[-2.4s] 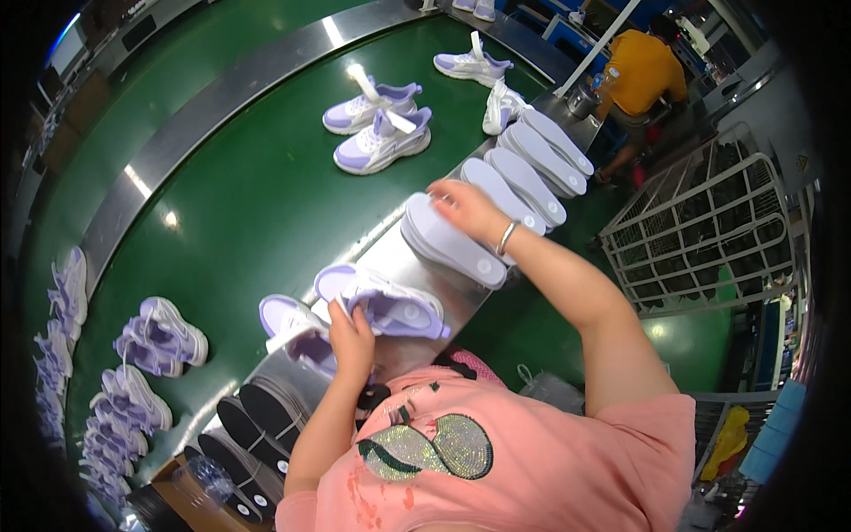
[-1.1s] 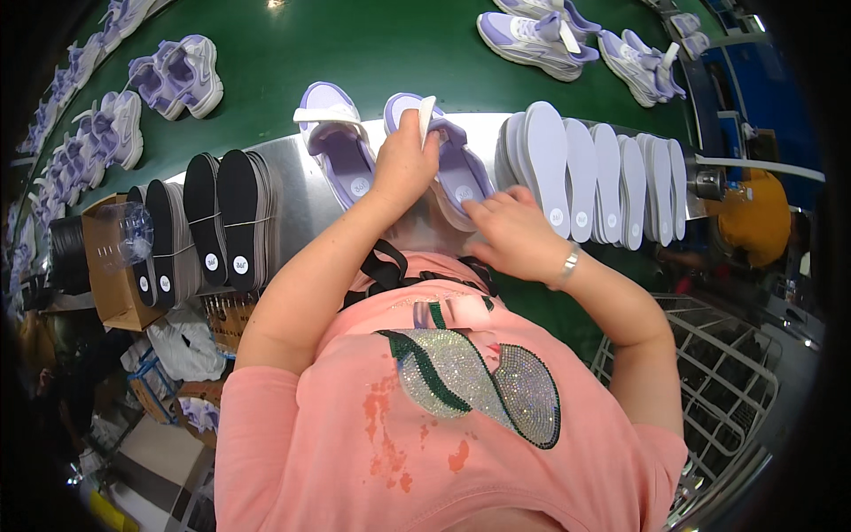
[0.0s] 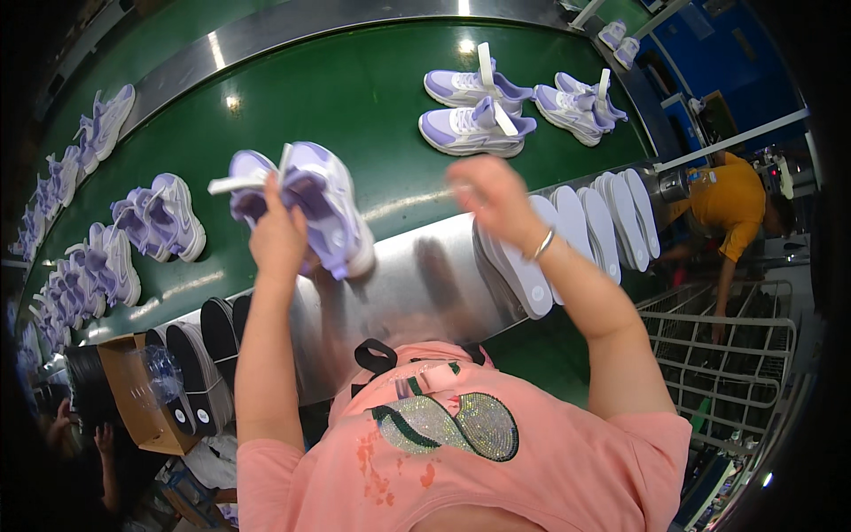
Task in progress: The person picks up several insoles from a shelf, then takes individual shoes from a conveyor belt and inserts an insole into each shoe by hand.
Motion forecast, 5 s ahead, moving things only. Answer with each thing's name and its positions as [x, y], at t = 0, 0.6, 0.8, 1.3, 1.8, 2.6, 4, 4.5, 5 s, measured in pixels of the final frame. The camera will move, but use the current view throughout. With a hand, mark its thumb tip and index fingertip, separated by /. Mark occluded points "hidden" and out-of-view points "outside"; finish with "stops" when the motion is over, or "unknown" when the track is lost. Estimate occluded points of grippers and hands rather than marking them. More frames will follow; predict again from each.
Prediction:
white and lavender sneaker: [250, 186] [231, 188] stops
white and lavender sneaker: [327, 209] [287, 194] stops
white and lavender sneaker: [475, 130] [470, 137] [430, 135] [398, 270] [404, 269] [394, 270] [411, 266] [415, 270] [419, 267]
white and lavender sneaker: [476, 88] [473, 90] [468, 96] [438, 249] [454, 274] stops
pale lavender insole: hidden hidden hidden hidden [533, 231] [423, 282] hidden [438, 295] [440, 277]
left hand: [297, 212]/[270, 178] [370, 287]/[357, 270] [365, 260]/[355, 248] [401, 276]/[383, 248] [401, 249]/[389, 237] [410, 269]/[394, 241] [412, 269]/[405, 241] [414, 277]/[400, 258] [424, 249]/[417, 245]
right hand: [460, 197]/[455, 177] [504, 124]/[506, 121] [477, 139]/[487, 137] [445, 297]/[457, 292] [526, 253]/[544, 241] [438, 310]/[442, 293] [447, 301]/[444, 291] [456, 302]/[452, 289] [456, 316]/[450, 305]

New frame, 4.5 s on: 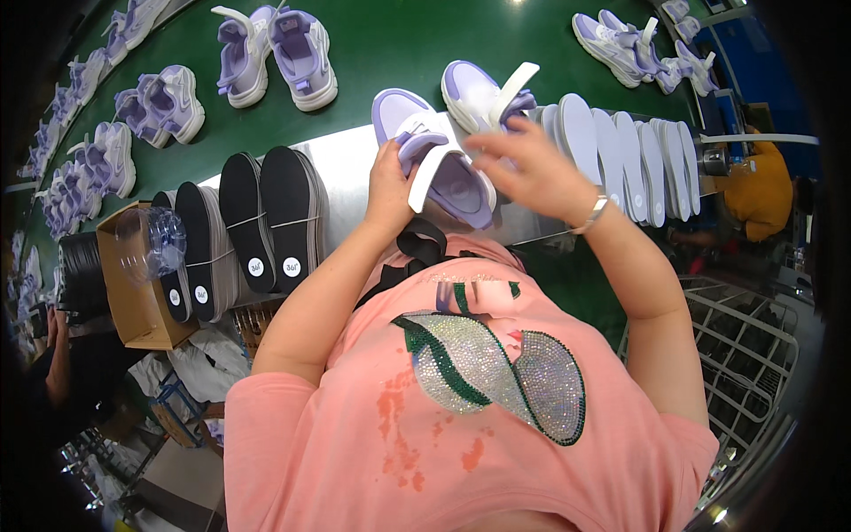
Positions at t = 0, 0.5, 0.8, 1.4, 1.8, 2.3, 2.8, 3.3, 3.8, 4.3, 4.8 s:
white and lavender sneaker: [432, 157] [435, 155] [402, 151] [398, 139] stops
white and lavender sneaker: [484, 106] [484, 106] [515, 113] [496, 144] [512, 139] [499, 141] [497, 144] [492, 145] stops
pale lavender insole: [455, 184] [459, 164] [421, 176] hidden hidden hidden hidden hidden hidden hidden hidden
pale lavender insole: hidden hidden hidden [630, 156] [633, 148] [508, 178] [506, 163] [506, 167] [506, 172] [506, 176] [508, 169]
left hand: [429, 158]/[416, 138] [445, 124]/[436, 125] [398, 122]/[393, 114] [503, 133]/[490, 112] [505, 119]/[490, 102] [498, 125]/[482, 114] [491, 126]/[477, 114] [490, 124]/[474, 115] [490, 124]/[476, 114] [483, 138]/[469, 128] [494, 132]/[476, 124]
right hand: [476, 178]/[473, 166] [472, 213]/[467, 202] [500, 183]/[501, 161] [604, 164]/[615, 156] [623, 156]/[630, 161] [511, 184]/[519, 176] [522, 189]/[526, 186] [502, 176]/[504, 178] [510, 181]/[511, 181] [528, 170]/[520, 159] [525, 211]/[523, 204]

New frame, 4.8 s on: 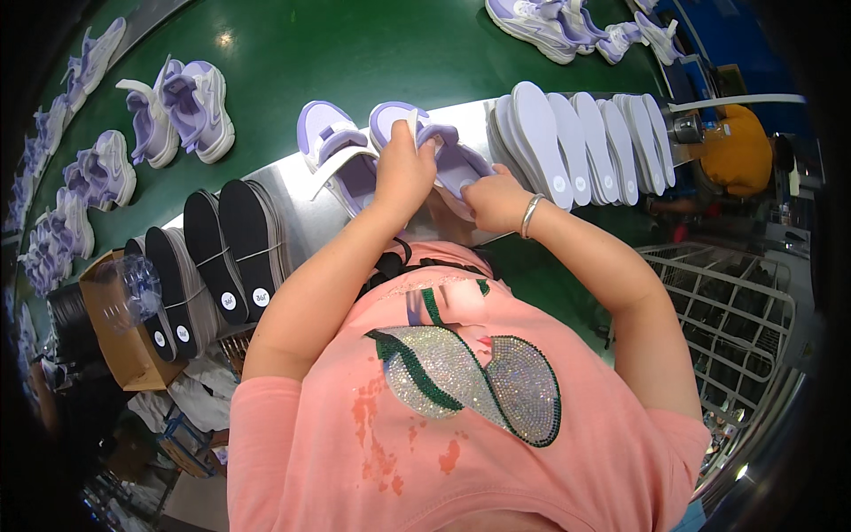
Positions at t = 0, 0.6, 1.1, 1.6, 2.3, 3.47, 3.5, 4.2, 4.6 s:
white and lavender sneaker: [433, 161] [435, 160] [438, 160] [442, 161] [446, 165] [477, 175] stops
pale lavender insole: [457, 174] hidden hidden [463, 176] [462, 191] [469, 190] stops
stack of pale lavender insoles: [535, 144] [535, 144] [535, 144] [535, 144] [535, 147] [528, 159] [528, 159] [537, 164] [523, 158]
left hand: [433, 141]/[413, 136] [439, 137]/[422, 132] [440, 132]/[423, 131] [447, 137]/[423, 126] [441, 167]/[420, 132] [495, 154]/[523, 123] [495, 154]/[525, 125] [495, 161]/[529, 128] [513, 147]/[514, 125]
right hand: [479, 217]/[477, 209] [444, 190]/[451, 187] [451, 187]/[455, 189] [475, 219]/[478, 215] [528, 167]/[546, 154] [514, 192]/[532, 157] [513, 193]/[533, 157] [525, 202]/[563, 172] [581, 179]/[602, 166]

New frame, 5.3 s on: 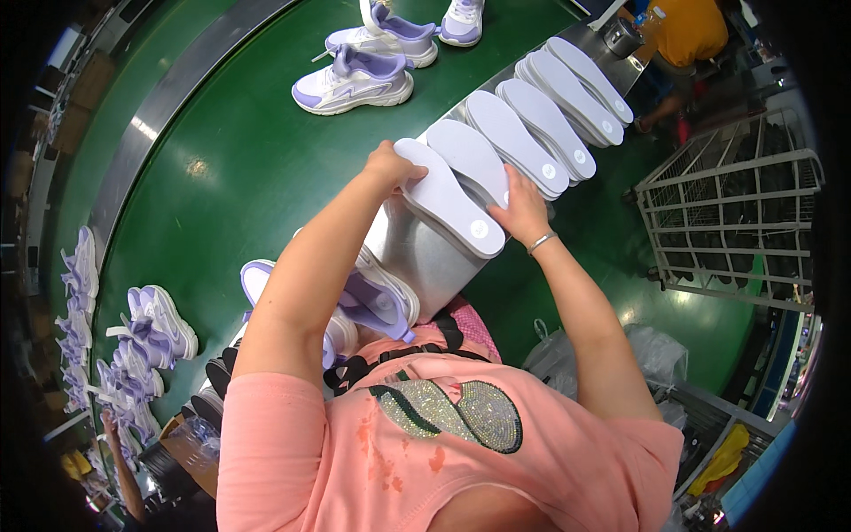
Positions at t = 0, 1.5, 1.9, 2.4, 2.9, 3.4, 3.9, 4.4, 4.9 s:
white and lavender sneaker: [303, 313] [273, 279] [178, 245] [182, 267] stops
white and lavender sneaker: [372, 293] [327, 273] [213, 218] [205, 231] stops
white and lavender sneaker: [354, 82] [354, 82] [354, 82] [353, 83] [280, 228] [337, 273] stops
white and lavender sneaker: [384, 41] [384, 41] [384, 41] [370, 46] [289, 177] [359, 242] stops
pale lavender insole: [378, 302] [342, 274] [233, 223] [229, 210] hidden hidden hidden hidden hidden
pale lavender insole: hidden hidden hidden hidden hidden [455, 172] [445, 146] [343, 268] [353, 289]
left hand: [426, 171]/[393, 149] [326, 288]/[304, 292] [212, 243]/[192, 241] [324, 281]/[304, 272] [301, 244]/[259, 234] [309, 251]/[307, 247] [307, 241]/[301, 234] [318, 247]/[303, 240] [337, 264]/[299, 239]
right hand: [494, 208]/[508, 165] [367, 338]/[357, 317] [384, 114]/[375, 94] [402, 86]/[403, 72] [338, 231]/[340, 209] [415, 228]/[416, 207] [447, 169]/[463, 151] [373, 278]/[372, 271] [398, 284]/[394, 274]

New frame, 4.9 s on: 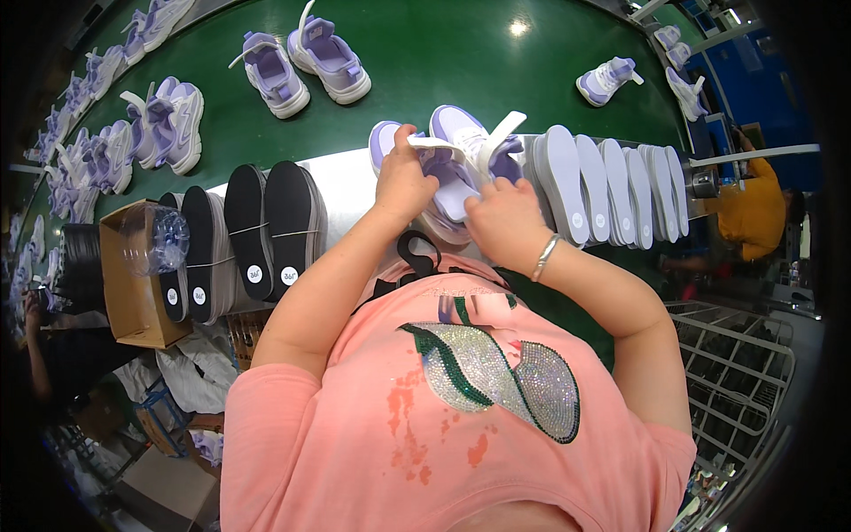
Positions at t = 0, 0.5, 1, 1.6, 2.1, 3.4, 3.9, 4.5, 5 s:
white and lavender sneaker: [425, 184] [427, 185] [431, 183] [440, 187] [419, 182] [411, 169] stops
white and lavender sneaker: [479, 153] [479, 153] [479, 153] [479, 153] [506, 160] [487, 189] stops
pale lavender insole: hidden hidden hidden hidden hidden [541, 234] [515, 205] hidden hidden
left hand: [427, 175]/[412, 130] [431, 185]/[419, 142] [434, 187]/[428, 145] [439, 185]/[434, 149] [404, 167]/[399, 130] [500, 160]/[480, 154] stops
right hand: [479, 224]/[480, 214] [448, 210]/[448, 208] [454, 216]/[450, 210] [469, 247]/[470, 243] [507, 220]/[512, 204] [535, 227]/[539, 235] [539, 241]/[542, 230] [501, 218]/[504, 218] [513, 226]/[513, 224]

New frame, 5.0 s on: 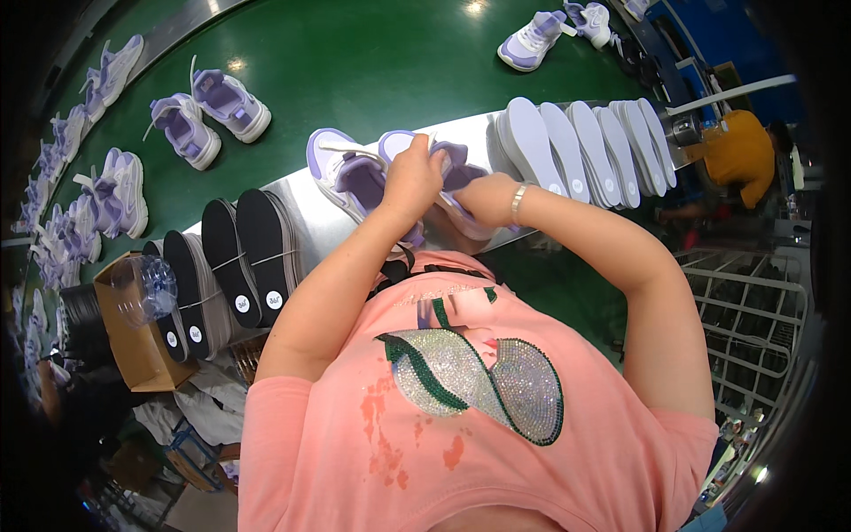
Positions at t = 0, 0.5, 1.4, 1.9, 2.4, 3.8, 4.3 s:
white and lavender sneaker: [355, 181] [355, 181] [355, 181] [355, 181] [364, 179] [289, 76] hidden
white and lavender sneaker: [439, 182] [449, 188] [452, 187] [455, 188] [456, 184] [343, 67] hidden
left hand: [444, 152]/[428, 147] [444, 158]/[431, 151] [447, 139]/[451, 151] [453, 139]/[445, 144] [354, 185]/[352, 175] [356, 119]/[341, 87] [479, 261]/[487, 245]
right hand: [476, 215]/[478, 212] [488, 204]/[476, 188] [473, 204]/[471, 190] [488, 167]/[489, 164] [492, 236]/[482, 209] [506, 264]/[504, 264] [528, 337]/[523, 337]

